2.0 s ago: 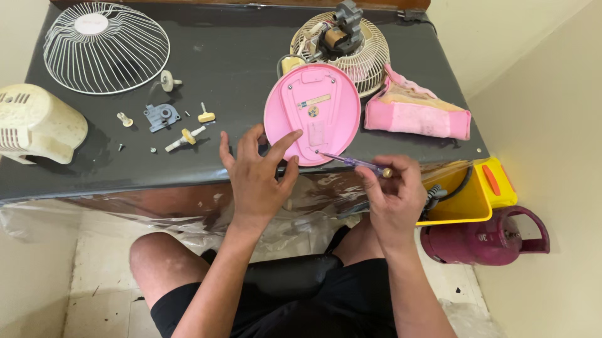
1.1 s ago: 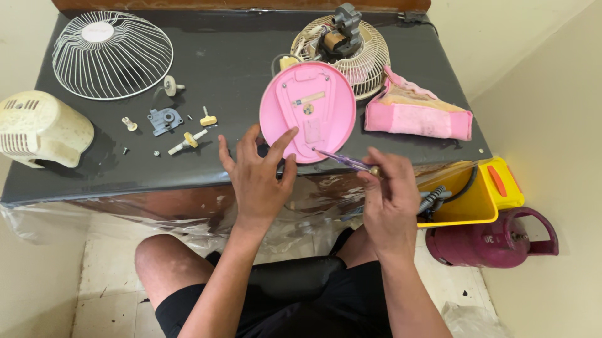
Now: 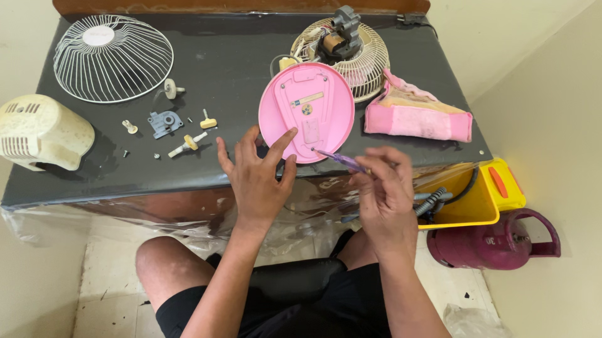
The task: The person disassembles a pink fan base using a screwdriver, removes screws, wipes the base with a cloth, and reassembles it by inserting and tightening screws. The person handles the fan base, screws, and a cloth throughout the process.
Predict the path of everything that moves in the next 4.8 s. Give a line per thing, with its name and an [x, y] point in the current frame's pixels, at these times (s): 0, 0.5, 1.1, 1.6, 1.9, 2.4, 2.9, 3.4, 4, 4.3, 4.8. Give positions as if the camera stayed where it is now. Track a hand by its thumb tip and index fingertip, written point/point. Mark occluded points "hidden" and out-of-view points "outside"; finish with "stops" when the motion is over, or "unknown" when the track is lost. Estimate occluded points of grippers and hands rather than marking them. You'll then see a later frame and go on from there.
purple-handled screwdriver: [347, 161] [347, 160] [348, 160] [346, 161] [348, 159] [342, 161] [334, 162] [345, 162] [348, 158] [342, 159] [348, 159]
right hand: [357, 173]/[359, 160] [362, 174]/[361, 160] [357, 164]/[361, 152] [357, 171]/[361, 160] [358, 165]/[362, 153] [356, 168]/[356, 160] [344, 172]/[344, 169] [359, 172]/[364, 162] [361, 167]/[359, 154] [356, 165]/[355, 158] [360, 163]/[361, 152]

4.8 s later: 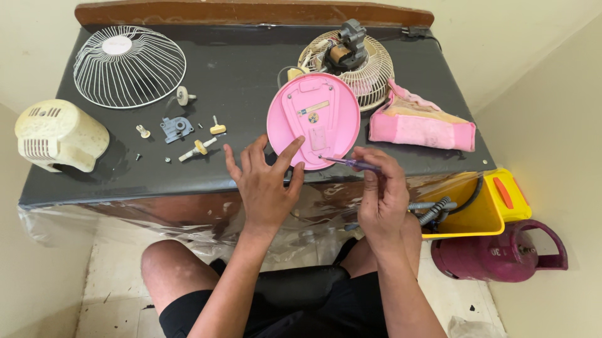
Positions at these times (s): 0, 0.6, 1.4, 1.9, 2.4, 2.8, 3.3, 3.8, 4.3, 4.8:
purple-handled screwdriver: [354, 163] [347, 163] hidden hidden hidden hidden [233, 170] [235, 170] [265, 176] [313, 182]
small metal screw: [319, 157] [319, 157] [322, 161] [320, 159] [315, 167] [279, 176] [216, 169] [210, 172] hidden hidden
left hand: [302, 164]/[301, 139] [302, 166]/[302, 144] [302, 169]/[301, 146] [302, 168]/[301, 145] [305, 175]/[299, 158] [276, 182]/[271, 178] [214, 173]/[207, 168] [207, 172]/[204, 168] [210, 177]/[205, 166] [230, 182]/[222, 165]
right hand: [366, 168]/[366, 156] [333, 166]/[337, 157] [322, 163]/[327, 159] [320, 162]/[325, 157] [323, 172]/[324, 162] [285, 175]/[284, 168] [220, 171]/[221, 164] [221, 168]/[219, 162] [250, 174]/[243, 159] [306, 169]/[300, 149]

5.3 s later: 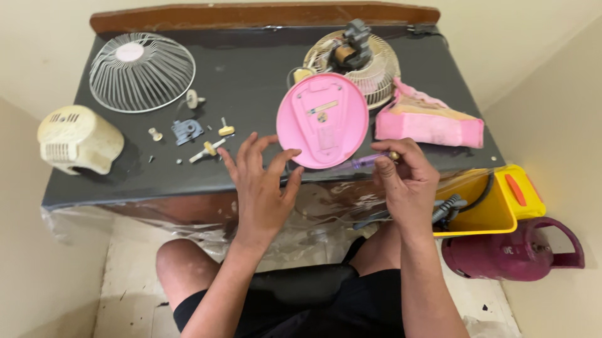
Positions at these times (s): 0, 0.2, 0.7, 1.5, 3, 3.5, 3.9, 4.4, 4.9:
purple-handled screwdriver: [365, 161] [380, 141] [380, 109] [375, 106] [371, 99] [369, 101] [377, 95] [377, 97] [381, 97]
left hand: [299, 172]/[296, 153] [306, 156]/[297, 129] [324, 124]/[309, 85] [331, 124]/[317, 79] stops
right hand: [376, 158]/[376, 146] [395, 143]/[398, 135] [395, 123]/[404, 110] [391, 123]/[397, 109] [383, 108]/[388, 90] [379, 114]/[384, 97] [388, 108]/[398, 88] [388, 112]/[397, 93] [384, 109]/[395, 90]

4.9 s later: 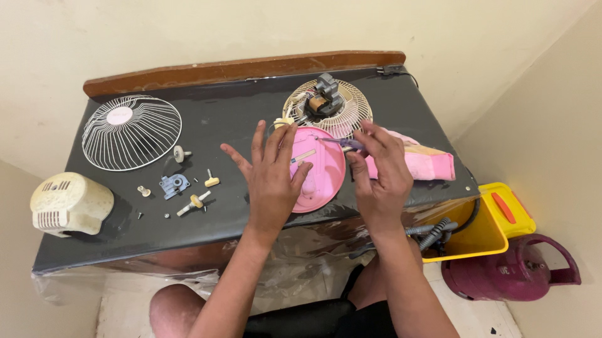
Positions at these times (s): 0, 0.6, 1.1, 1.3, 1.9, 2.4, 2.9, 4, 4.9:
left hand: [310, 166]/[293, 127] [312, 166]/[294, 127] [313, 166]/[295, 127] [313, 166]/[294, 127] [314, 165]/[308, 140] [318, 160]/[314, 139] [321, 143]/[322, 135] [317, 142]/[314, 135] [316, 145]/[314, 140]
right hand: [352, 152]/[359, 137] [371, 150]/[377, 138] [371, 152]/[370, 139] [360, 153]/[364, 140] [362, 151]/[373, 135] [368, 153]/[374, 139] [370, 151]/[380, 136] [369, 156]/[371, 148] [369, 155]/[368, 148]

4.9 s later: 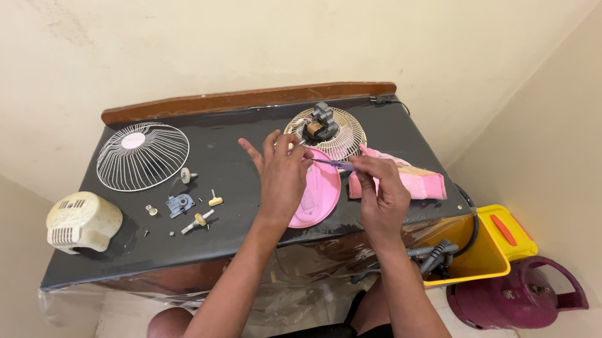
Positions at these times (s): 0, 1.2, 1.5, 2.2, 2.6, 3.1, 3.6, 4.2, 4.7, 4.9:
purple-handled screwdriver: [339, 164] [346, 166] [346, 172] [270, 214] [262, 218] [264, 219] [279, 215] [306, 189] [308, 175] [309, 174]
small metal screw: [309, 159] [313, 156] [301, 168] hidden hidden hidden hidden [216, 216] stops
left hand: [310, 163]/[308, 158] [315, 158]/[308, 155] [301, 173]/[297, 169] [231, 225]/[226, 219] [220, 227]/[220, 219] [218, 229]/[224, 224] [225, 218]/[227, 210] [268, 193]/[258, 173] [277, 173]/[267, 154] [279, 174]/[268, 154]
right hand: [357, 171]/[356, 164] [360, 177]/[369, 165] [371, 178]/[378, 169] [283, 221]/[288, 212] [274, 226]/[280, 216] [277, 225]/[283, 217] [295, 221]/[301, 212] [323, 198]/[334, 192] [323, 183]/[334, 177] [323, 182]/[333, 176]

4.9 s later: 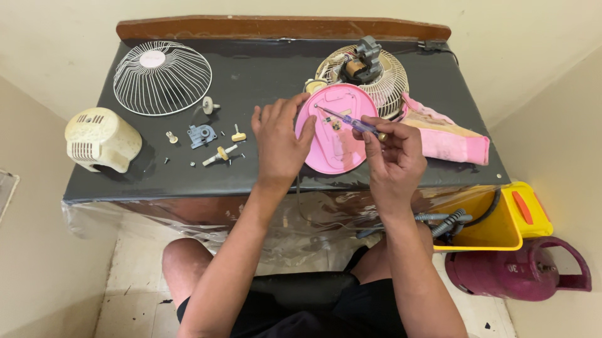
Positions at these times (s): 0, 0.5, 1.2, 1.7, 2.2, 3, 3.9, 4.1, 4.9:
purple-handled screwdriver: [353, 123] [350, 119] [351, 112] [345, 111] [348, 109] [352, 112] stops
right hand: [367, 133]/[381, 128] [358, 128]/[375, 119] [360, 119]/[376, 111] [359, 121]/[362, 103] [368, 120]/[372, 104] [377, 121]/[374, 111] [359, 131]/[371, 119] [371, 129]/[385, 116] [366, 127]/[370, 114]

